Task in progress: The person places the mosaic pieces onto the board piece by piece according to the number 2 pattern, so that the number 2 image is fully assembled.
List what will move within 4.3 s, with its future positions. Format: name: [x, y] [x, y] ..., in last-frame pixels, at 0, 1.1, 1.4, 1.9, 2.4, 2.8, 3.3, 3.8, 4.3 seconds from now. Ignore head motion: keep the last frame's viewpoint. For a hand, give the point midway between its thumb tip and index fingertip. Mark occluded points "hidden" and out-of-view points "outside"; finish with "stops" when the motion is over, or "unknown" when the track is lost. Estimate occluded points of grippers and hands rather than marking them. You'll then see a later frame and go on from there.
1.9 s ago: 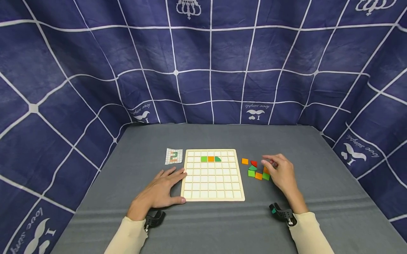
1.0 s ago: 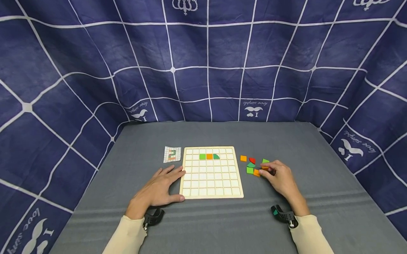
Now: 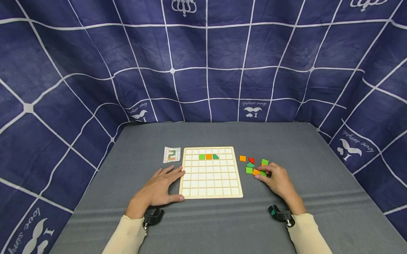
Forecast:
orange square mosaic tile: [256, 172] [257, 171] [256, 168] [253, 163] [241, 156] [231, 155] [223, 156] [219, 157] [216, 160]
right hand: [256, 175] [257, 174] [256, 172] [253, 166] [241, 159] [230, 157] [222, 158] [217, 161] [215, 163]

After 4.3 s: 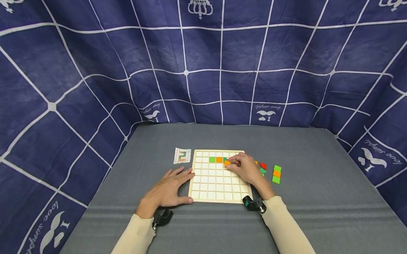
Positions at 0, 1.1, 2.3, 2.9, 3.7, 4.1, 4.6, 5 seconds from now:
right hand: [225, 166] [224, 167] [225, 166] [232, 161] [249, 161] [259, 164] [260, 167] [261, 171]

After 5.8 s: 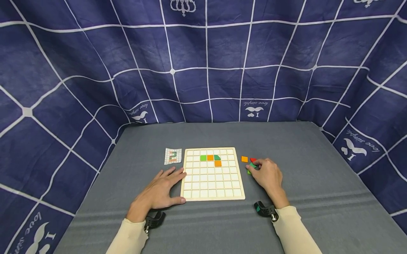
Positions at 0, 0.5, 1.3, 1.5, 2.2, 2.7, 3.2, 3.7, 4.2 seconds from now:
dark green quarter-circle mosaic tile: [252, 166] [250, 165] [247, 164] [246, 163] [236, 160] [227, 162] [223, 165] [219, 168] [218, 169]
right hand: [250, 167] [247, 166] [244, 166] [243, 165] [232, 162] [224, 164] [219, 168] [215, 172] [214, 172]

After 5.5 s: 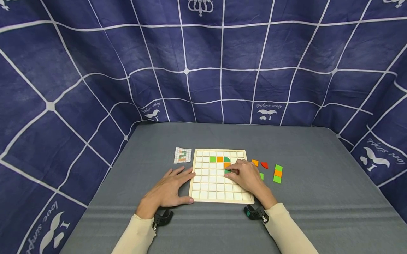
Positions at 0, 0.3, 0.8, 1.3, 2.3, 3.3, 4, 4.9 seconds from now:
right hand: [223, 175] [223, 175] [225, 173] [236, 172] [260, 171] [261, 177] stops

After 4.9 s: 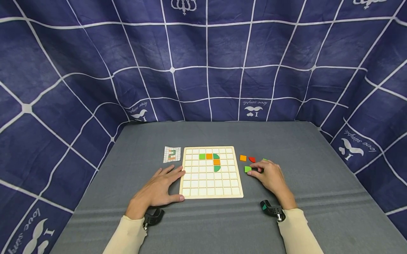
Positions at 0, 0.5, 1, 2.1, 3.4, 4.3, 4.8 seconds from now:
light green square mosaic tile: [248, 169] [247, 168] [244, 164] [223, 159] [210, 165] stops
right hand: [248, 172] [247, 171] [245, 167] [222, 161] [209, 168] stops

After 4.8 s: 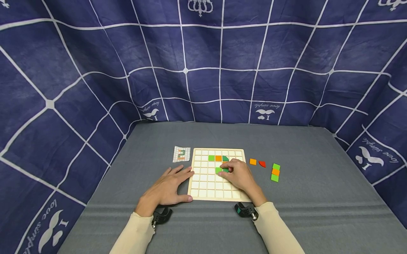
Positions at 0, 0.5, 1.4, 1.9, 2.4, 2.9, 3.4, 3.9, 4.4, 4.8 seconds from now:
right hand: [217, 173] [217, 173] [219, 168] [227, 161] [243, 157] [265, 154] [267, 160] [264, 164] stops

